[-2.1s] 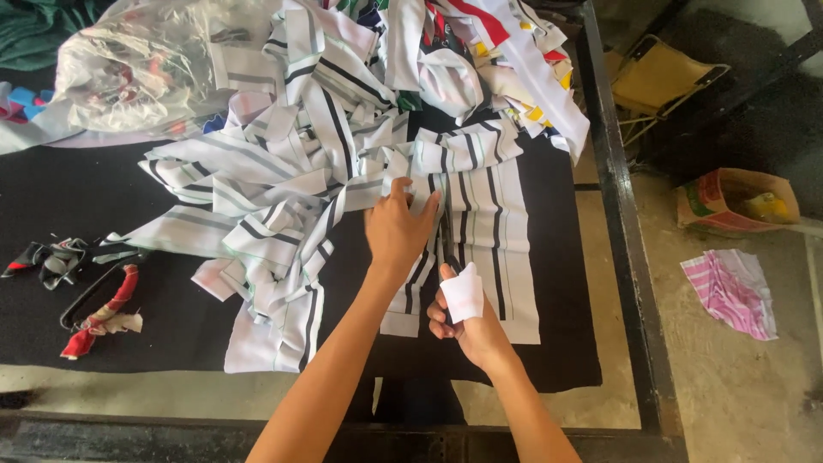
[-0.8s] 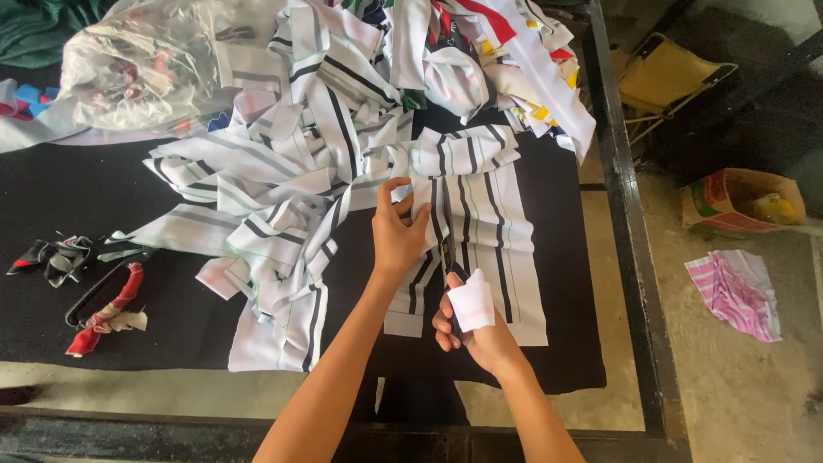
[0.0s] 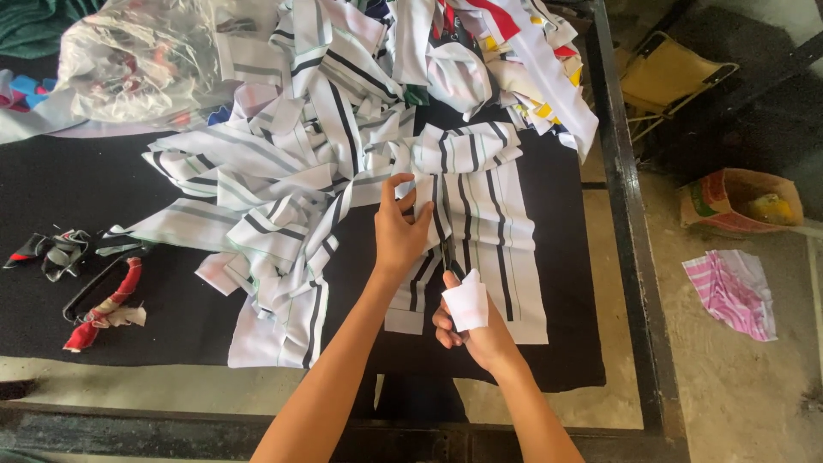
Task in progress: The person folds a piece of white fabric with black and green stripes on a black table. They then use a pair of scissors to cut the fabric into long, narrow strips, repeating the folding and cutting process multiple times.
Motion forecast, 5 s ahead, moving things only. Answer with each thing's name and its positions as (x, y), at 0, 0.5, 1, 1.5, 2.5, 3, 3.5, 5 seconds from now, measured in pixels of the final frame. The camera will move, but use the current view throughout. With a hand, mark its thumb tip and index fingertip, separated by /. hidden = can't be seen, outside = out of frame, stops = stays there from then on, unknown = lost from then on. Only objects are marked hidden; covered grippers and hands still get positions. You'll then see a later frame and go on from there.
white fabric with black and green stripes: (481, 231) (482, 231) (482, 232) (481, 232) (482, 232) (483, 232) (482, 233) (458, 243)
black-handled scissors with white cloth padding: (446, 255) (449, 252) (449, 251) (451, 249) (456, 245) (457, 244) (457, 250) (565, 227)
left hand: (426, 209)/(411, 181) (428, 209)/(413, 181) (429, 212)/(413, 183) (433, 211)/(415, 176) (433, 216)/(416, 177) (434, 220)/(421, 181) (436, 216)/(420, 174) (366, 200)/(376, 193)
right hand: (449, 273)/(446, 316) (453, 270)/(448, 313) (454, 269)/(449, 313) (455, 267)/(451, 312) (461, 266)/(455, 310) (462, 264)/(458, 308) (463, 268)/(461, 314) (559, 283)/(580, 275)

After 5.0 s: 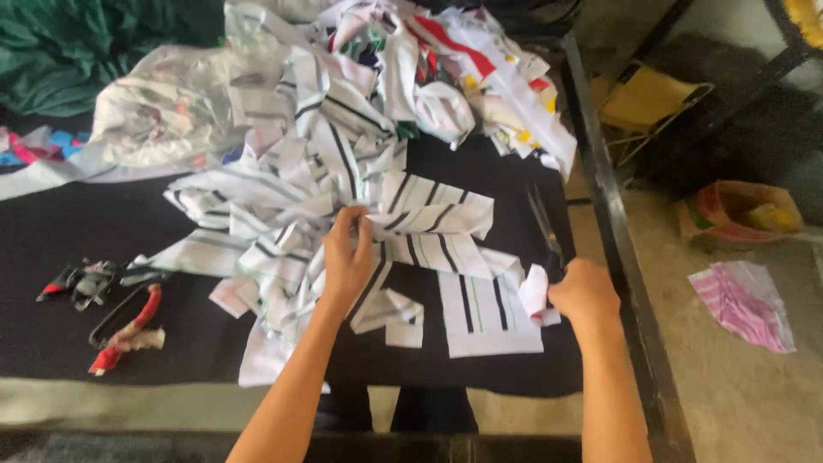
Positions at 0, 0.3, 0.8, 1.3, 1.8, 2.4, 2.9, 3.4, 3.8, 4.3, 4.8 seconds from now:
white fabric with black and green stripes: (447, 257) (453, 271) (455, 275) (445, 278) (414, 281) (420, 421) (449, 261) (455, 267) (462, 267) (461, 258) (453, 269)
left hand: (361, 223)/(370, 216) (517, 320)/(524, 293) (510, 297)/(518, 279) (402, 260)/(412, 209) (267, 241)/(275, 228) (261, 374)/(257, 357) (396, 177)/(380, 150) (407, 322)/(398, 272) (527, 366)/(528, 328) (524, 302)/(492, 282) (579, 285)/(572, 286)
right hand: (548, 291)/(568, 284) (539, 287)/(560, 284) (544, 286)/(563, 273) (463, 262)/(478, 253) (536, 253)/(518, 238) outside (499, 175)/(531, 136) (446, 327)/(446, 294) (529, 282)/(552, 277) (545, 291)/(576, 288) (573, 283)/(554, 291)

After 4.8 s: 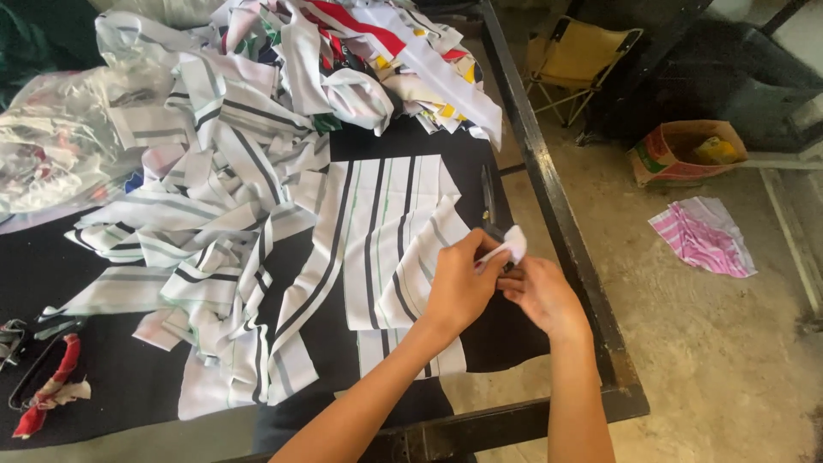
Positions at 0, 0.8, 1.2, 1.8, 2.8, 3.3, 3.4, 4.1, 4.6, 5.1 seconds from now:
white fabric with black and green stripes: (390, 257) (390, 257) (390, 257) (409, 256) (408, 260) stops
black-handled scissors with white cloth padding: (491, 223) (474, 239) (472, 226) (455, 217) (399, 343) (388, 324) (382, 322) stops
left hand: (507, 255)/(501, 257) (490, 308)/(518, 297) (335, 267)/(350, 256) (364, 309)/(356, 269) (356, 275)/(344, 274) (349, 271)/(352, 274) (354, 276)/(350, 274) (355, 283)/(351, 278) (360, 284)/(355, 280) (361, 287)/(355, 281)
right hand: (512, 252)/(497, 263) (524, 269)/(511, 277) (502, 306)/(429, 269) (442, 260)/(424, 268) (433, 368)/(428, 428) (401, 355)/(403, 398) (386, 366)/(395, 398) (375, 371)/(389, 401) (376, 375)/(391, 399) (377, 377)/(391, 402)

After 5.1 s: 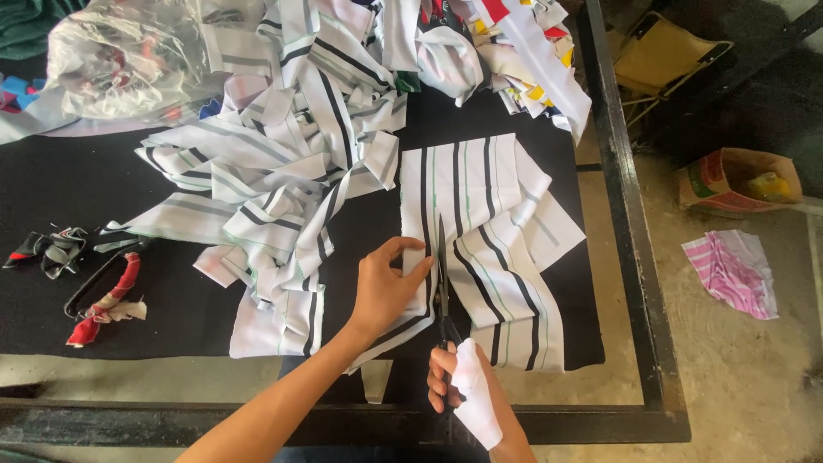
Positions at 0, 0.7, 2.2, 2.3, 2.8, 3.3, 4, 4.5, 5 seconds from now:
black-handled scissors with white cloth padding: (444, 298) (443, 295) (448, 290) (447, 290) (448, 289) (447, 286) (447, 283) stops
right hand: (431, 352)/(442, 379) (447, 342)/(459, 369) (446, 331)/(443, 371) (467, 338)/(462, 366) (471, 337)/(461, 364) (458, 328)/(453, 358) (453, 326)/(456, 357) (457, 322)/(448, 354) (451, 317)/(447, 347)

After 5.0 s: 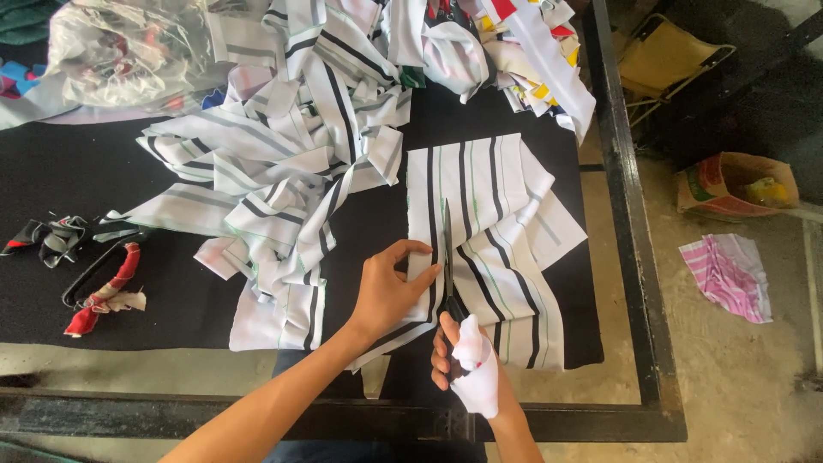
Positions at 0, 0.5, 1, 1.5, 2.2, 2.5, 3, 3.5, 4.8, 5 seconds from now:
black-handled scissors with white cloth padding: (449, 275) (449, 270) (447, 271) (445, 269) (446, 267) (446, 268) (444, 267) (444, 262) (445, 245) (445, 247)
left hand: (437, 268)/(429, 257) (439, 269)/(430, 258) (423, 236)/(387, 204) (419, 216)/(413, 223) (432, 223)/(411, 208) (433, 225)/(415, 208) (433, 228)/(416, 208) (432, 229)/(416, 211) (431, 238)/(415, 213) (431, 238)/(416, 213)
right hand: (452, 314)/(447, 344) (457, 311)/(454, 337) (442, 314)/(452, 341) (443, 312)/(451, 340) (457, 308)/(445, 333) (447, 308)/(447, 337) (443, 315)/(454, 338) (442, 304)/(453, 333) (451, 280)/(438, 299) (446, 284)/(435, 307)

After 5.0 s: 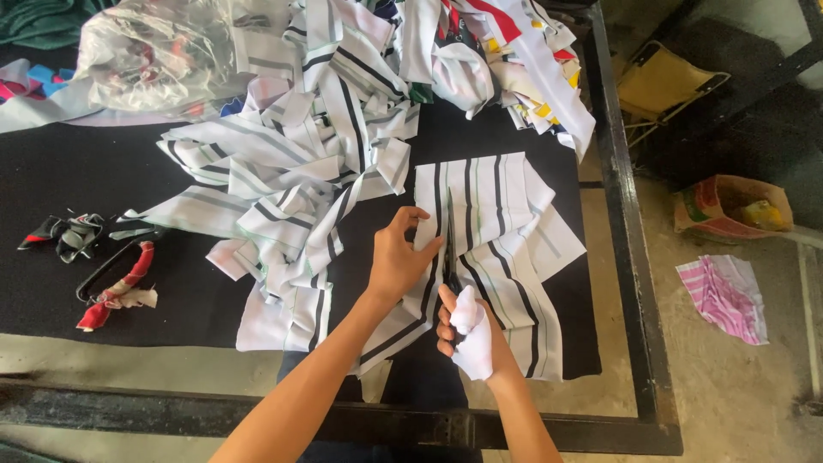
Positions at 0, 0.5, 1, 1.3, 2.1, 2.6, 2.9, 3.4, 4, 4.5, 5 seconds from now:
white fabric with black and green stripes: (481, 257) (481, 256) (483, 258) (483, 257) (487, 251) (493, 254) (469, 247) (446, 282) (460, 282) (451, 286) (438, 325)
black-handled scissors with white cloth padding: (451, 255) (453, 253) (457, 260) (455, 259) (485, 295) (578, 250) (576, 249) (586, 248) (579, 249) (594, 251) (594, 251)
left hand: (440, 245)/(426, 220) (440, 235)/(427, 218) (434, 239)/(434, 204) (428, 241)/(432, 201) (406, 227)/(419, 205) (442, 191)/(415, 187) (393, 180)/(390, 165) (435, 237)/(471, 230) (484, 274)/(479, 272) (490, 284)/(502, 254) (413, 335)/(401, 263)
right hand: (451, 291)/(441, 312) (465, 288)/(462, 310) (470, 302)/(470, 320) (469, 296)/(465, 314) (548, 329)/(533, 372) (567, 284)/(572, 297) (552, 295)/(572, 297) (556, 300)/(569, 298) (553, 262)/(571, 281) (468, 276)/(467, 264) (504, 308)/(488, 296)

